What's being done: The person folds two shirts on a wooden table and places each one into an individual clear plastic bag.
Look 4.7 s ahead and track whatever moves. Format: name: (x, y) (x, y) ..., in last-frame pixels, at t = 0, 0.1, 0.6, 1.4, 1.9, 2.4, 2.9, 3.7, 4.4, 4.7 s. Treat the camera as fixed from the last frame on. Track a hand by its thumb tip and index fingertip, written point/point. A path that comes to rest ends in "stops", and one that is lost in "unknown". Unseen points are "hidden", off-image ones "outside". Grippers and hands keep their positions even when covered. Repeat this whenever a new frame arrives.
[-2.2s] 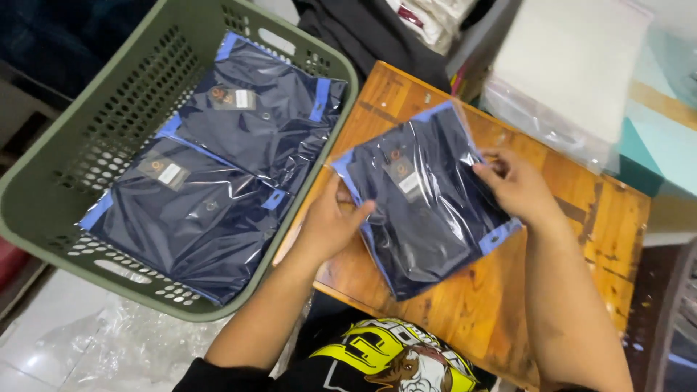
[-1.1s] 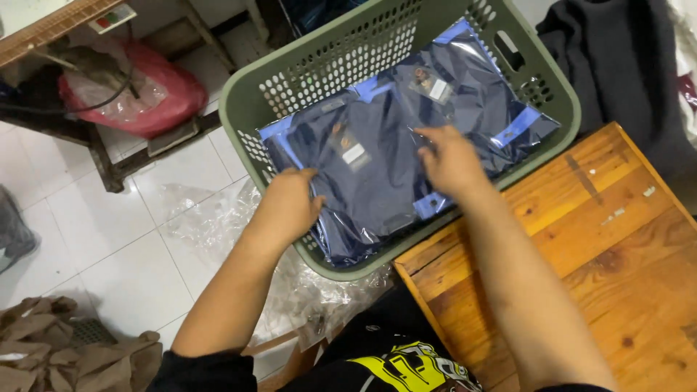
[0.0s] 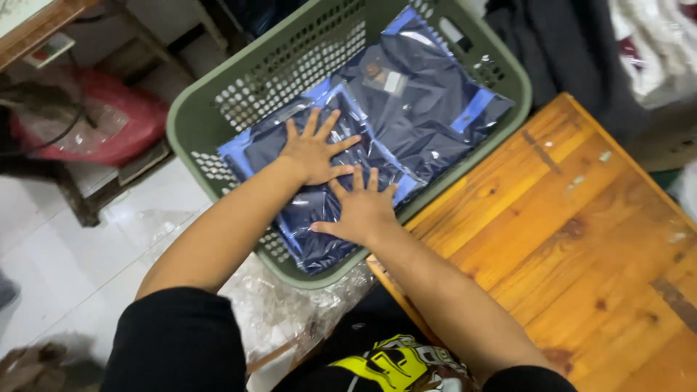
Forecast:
folded navy shirt with blue trim: hidden hidden outside outside outside outside (658, 337) (681, 323) (687, 350) (669, 337)
crinkled clear plastic bag: hidden hidden outside outside outside outside (659, 340) (683, 326) (689, 352) (671, 340)
left hand: (350, 168)/(355, 138) (351, 166)/(354, 135) (542, 276)/(567, 266) outside outside outside (591, 250)/(587, 240) (595, 208)/(586, 200) (634, 252)/(637, 200) outside
right hand: (313, 223)/(333, 179) (337, 207)/(346, 176) (487, 311)/(489, 295) outside outside outside outside outside outside (682, 363)/(672, 359)

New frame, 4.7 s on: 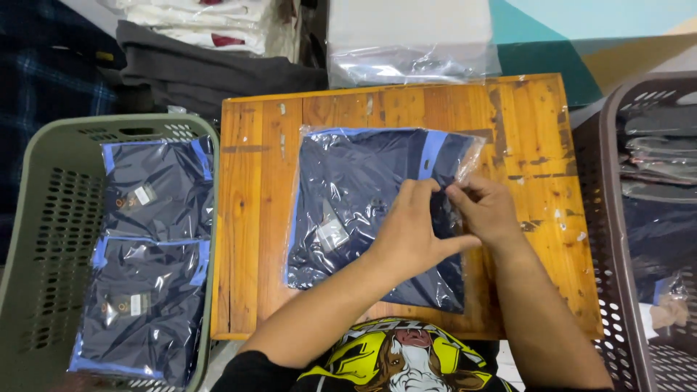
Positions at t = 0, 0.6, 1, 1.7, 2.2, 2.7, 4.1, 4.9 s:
folded navy shirt with blue trim: (376, 212) (375, 210) (377, 200) (391, 210) (396, 228) (407, 219) (375, 204) (371, 204)
crinkled clear plastic bag: (379, 212) (377, 210) (382, 200) (395, 209) (398, 228) (409, 218) (408, 196) (390, 202)
left hand: (466, 239)/(438, 189) (427, 229)/(429, 187) (402, 233)/(421, 200) (416, 255)/(425, 225) (411, 256)/(387, 218) (413, 259)/(392, 218) (289, 196)/(289, 204) (288, 197)/(287, 196)
right hand: (452, 191)/(450, 192) (451, 192)/(450, 189) (497, 162)/(491, 154) (441, 158)/(432, 180) (439, 201)/(426, 215) (441, 191)/(447, 192) (547, 168)/(530, 144) (440, 189)/(451, 188)

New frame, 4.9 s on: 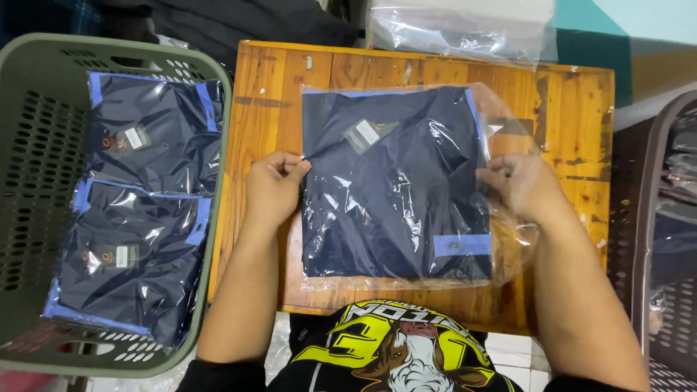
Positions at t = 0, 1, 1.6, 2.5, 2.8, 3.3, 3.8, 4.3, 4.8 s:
folded navy shirt with blue trim: (394, 185) (446, 185) (459, 172) stops
crinkled clear plastic bag: (416, 185) (408, 185) (313, 179) (287, 172) (324, 101) (329, 125) (330, 42) (383, 190) (377, 197)
left hand: (307, 165)/(306, 163) (275, 150)/(281, 154) (175, 157)/(179, 155) (251, 238)/(250, 239) (283, 195)/(272, 170) (187, 166)/(155, 140) (134, 140)/(138, 155) (294, 263)/(288, 241) (284, 255)/(285, 239)
right hand: (473, 180)/(482, 180) (552, 177)/(547, 185) (456, 218)/(467, 184) (330, 53)/(323, 53) outside (496, 24)/(489, 48) (610, 49)/(588, 51) (490, 222)/(513, 195) (480, 216)/(479, 201)

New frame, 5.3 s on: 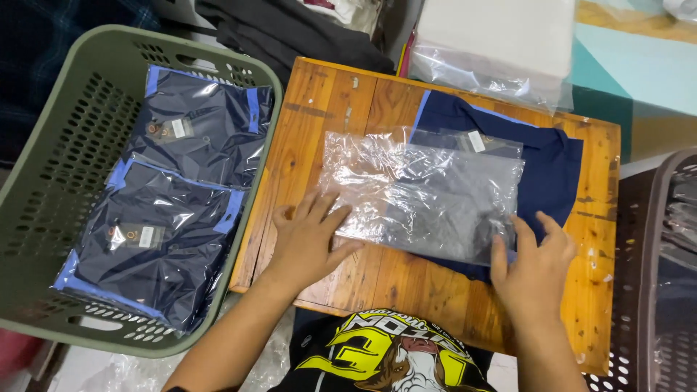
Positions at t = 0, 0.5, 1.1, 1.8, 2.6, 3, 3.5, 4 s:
crinkled clear plastic bag: (419, 196) (422, 190) (425, 186) (423, 196) (425, 212) stops
left hand: (363, 247)/(349, 209) (408, 218)/(404, 176) (407, 216)/(405, 175) (407, 238)/(407, 180) (330, 223)/(351, 213) (334, 188)/(331, 196) (336, 191)/(329, 192) (418, 226)/(423, 196)
right hand: (496, 239)/(510, 221) (410, 265)/(435, 198) (407, 257)/(431, 198) (421, 258)/(435, 206) (503, 298)/(496, 249) (512, 226)/(507, 239) (439, 241)/(462, 206) (389, 268)/(407, 206)

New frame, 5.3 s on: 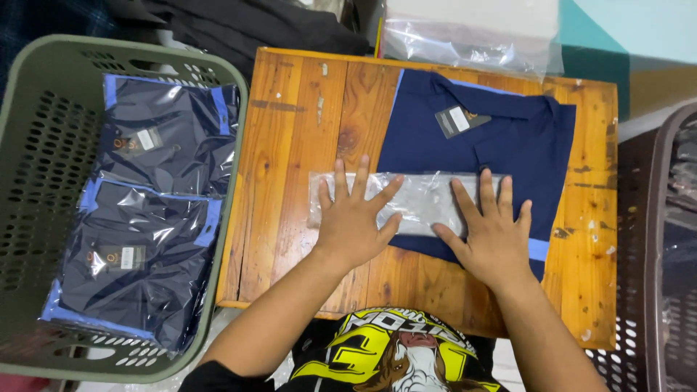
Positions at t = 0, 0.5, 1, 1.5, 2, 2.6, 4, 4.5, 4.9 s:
crinkled clear plastic bag: (412, 203) (402, 201) (485, 173) (389, 196) (384, 301) (289, 304) hidden hidden hidden
left hand: (399, 216)/(398, 179) (407, 247)/(408, 191) (381, 205)/(394, 195) (356, 226)/(355, 205) (320, 248)/(336, 249) (276, 331)/(278, 312) (239, 303)/(229, 308) (253, 288)/(234, 296) (241, 301)/(220, 305)
right hand: (435, 226)/(455, 183) (435, 253)/(466, 188) (568, 272)/(602, 161) (414, 223)/(418, 205) (389, 229)/(391, 231) (304, 267)/(296, 244) (289, 283)/(283, 278) (287, 284)/(280, 275) (291, 297)/(283, 273)

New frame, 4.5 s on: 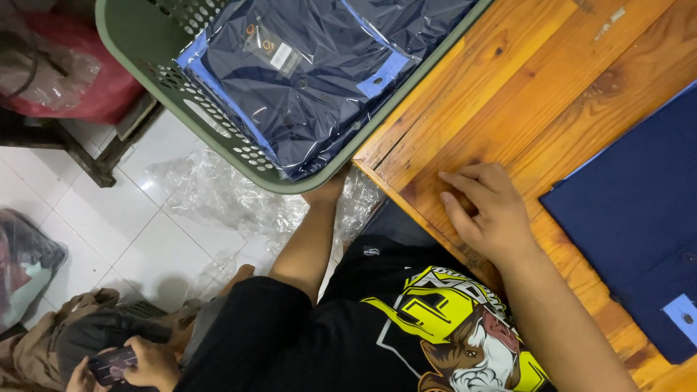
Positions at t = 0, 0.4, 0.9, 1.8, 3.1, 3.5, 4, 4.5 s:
folded navy shirt with blue trim: (637, 212) (637, 212) (670, 207) (625, 223) (680, 240) stops
left hand: (343, 166)/(322, 161) (328, 170)/(309, 161) (430, 250)/(420, 239) (668, 175)/(688, 132) (669, 130)/(694, 115) (685, 185)/outside outside (670, 183)/outside
right hand: (444, 190)/(441, 177) (441, 205)/(448, 177) outside outside outside outside (688, 353)/outside outside

